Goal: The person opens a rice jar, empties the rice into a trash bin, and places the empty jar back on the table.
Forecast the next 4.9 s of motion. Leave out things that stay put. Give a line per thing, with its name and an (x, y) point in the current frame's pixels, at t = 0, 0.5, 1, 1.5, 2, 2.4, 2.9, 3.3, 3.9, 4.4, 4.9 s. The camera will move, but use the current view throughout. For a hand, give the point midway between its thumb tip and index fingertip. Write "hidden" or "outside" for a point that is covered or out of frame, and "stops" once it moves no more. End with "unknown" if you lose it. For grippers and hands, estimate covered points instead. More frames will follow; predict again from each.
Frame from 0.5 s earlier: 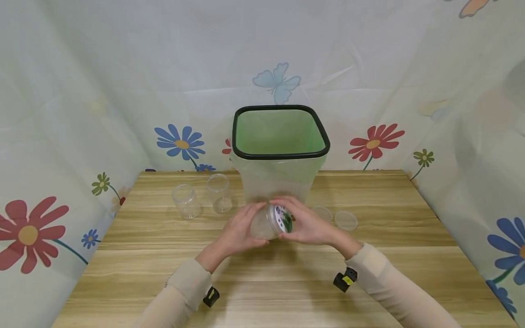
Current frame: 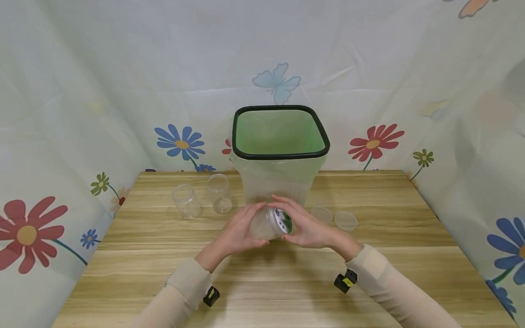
round jar lid with white and green label: (281, 221) (283, 214) (284, 214) (285, 221) (290, 217) (299, 219) (308, 230) (312, 239) stops
left hand: (271, 221) (273, 220) (272, 219) (273, 222) (269, 221) (263, 219) (261, 219) (260, 220) (259, 221) stops
right hand: (279, 220) (279, 209) (278, 212) (281, 220) (286, 217) (294, 217) (303, 229) (307, 236) (307, 239) (306, 237) (305, 235)

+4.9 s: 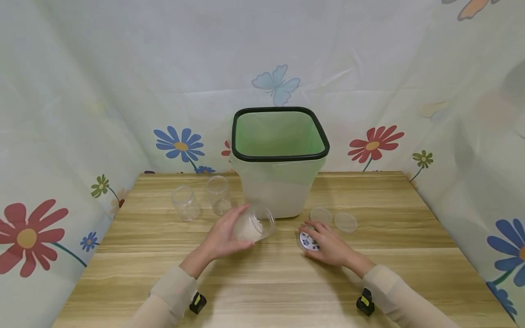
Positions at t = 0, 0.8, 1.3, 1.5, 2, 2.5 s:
clear plastic rice jar: (254, 224) (243, 220) (229, 213) (224, 209) (215, 197) (205, 182)
left hand: (256, 222) (245, 219) (233, 211) (228, 207) (219, 196) (209, 182)
right hand: (304, 236) (312, 216) (319, 194) (322, 188) (327, 168) (332, 146)

